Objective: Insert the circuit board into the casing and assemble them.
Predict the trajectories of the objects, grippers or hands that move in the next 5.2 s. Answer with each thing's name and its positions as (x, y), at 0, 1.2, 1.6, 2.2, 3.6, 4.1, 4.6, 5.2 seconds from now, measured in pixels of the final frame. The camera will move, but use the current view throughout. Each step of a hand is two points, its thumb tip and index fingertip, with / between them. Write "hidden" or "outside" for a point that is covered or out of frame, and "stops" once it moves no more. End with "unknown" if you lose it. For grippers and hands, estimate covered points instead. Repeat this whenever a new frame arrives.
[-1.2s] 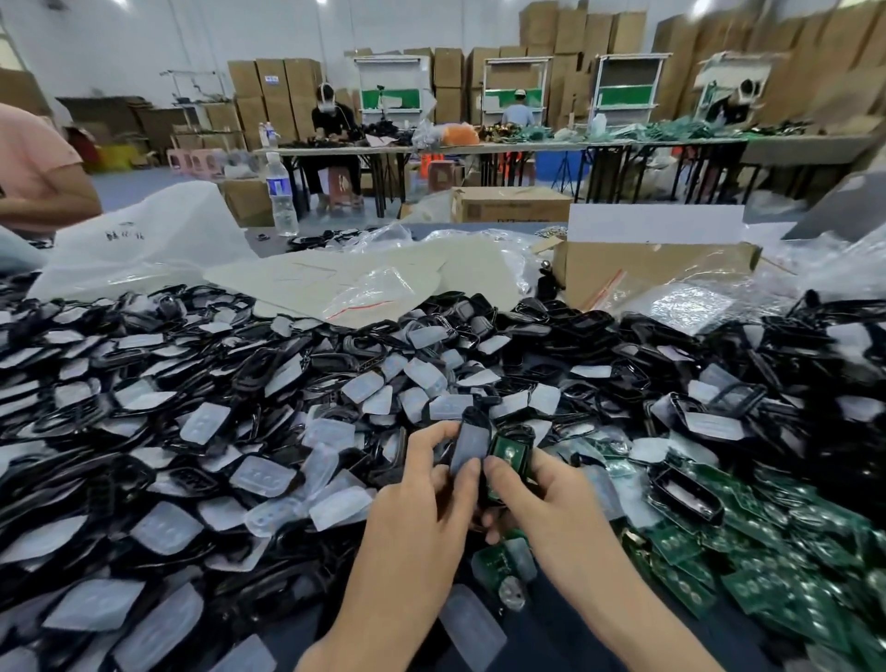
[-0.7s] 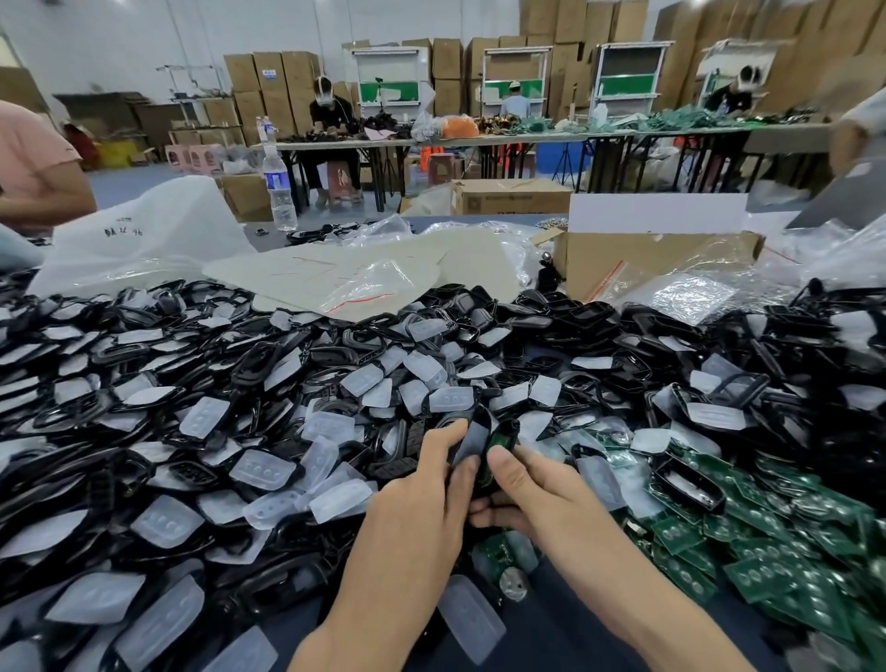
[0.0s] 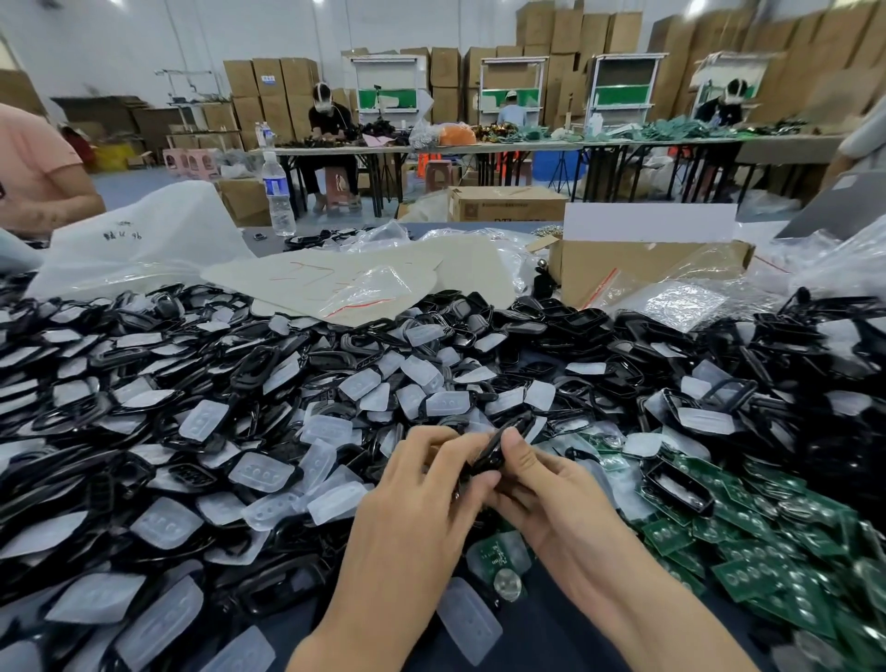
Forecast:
black key fob shell with gray button pad: (485, 450) (498, 443) (501, 441) (500, 435) (488, 459) (483, 443) (489, 437) (463, 449)
black shell with green circuit board: (491, 457) (502, 449) (506, 445) (503, 440) (491, 465) (486, 448) (492, 442) (466, 455)
left hand: (496, 473)/(491, 431) (494, 460)/(487, 455) (491, 454)/(491, 461) (464, 443)/(482, 468) (473, 462)/(480, 453) (459, 444)/(474, 436) (473, 446)/(483, 438) (439, 456)/(461, 440)
right hand: (503, 430)/(466, 441) (508, 429)/(466, 447) (507, 425)/(465, 444) (488, 437)/(462, 414) (495, 456)/(484, 446) (489, 453)/(483, 421) (495, 453)/(500, 424) (496, 437)/(450, 430)

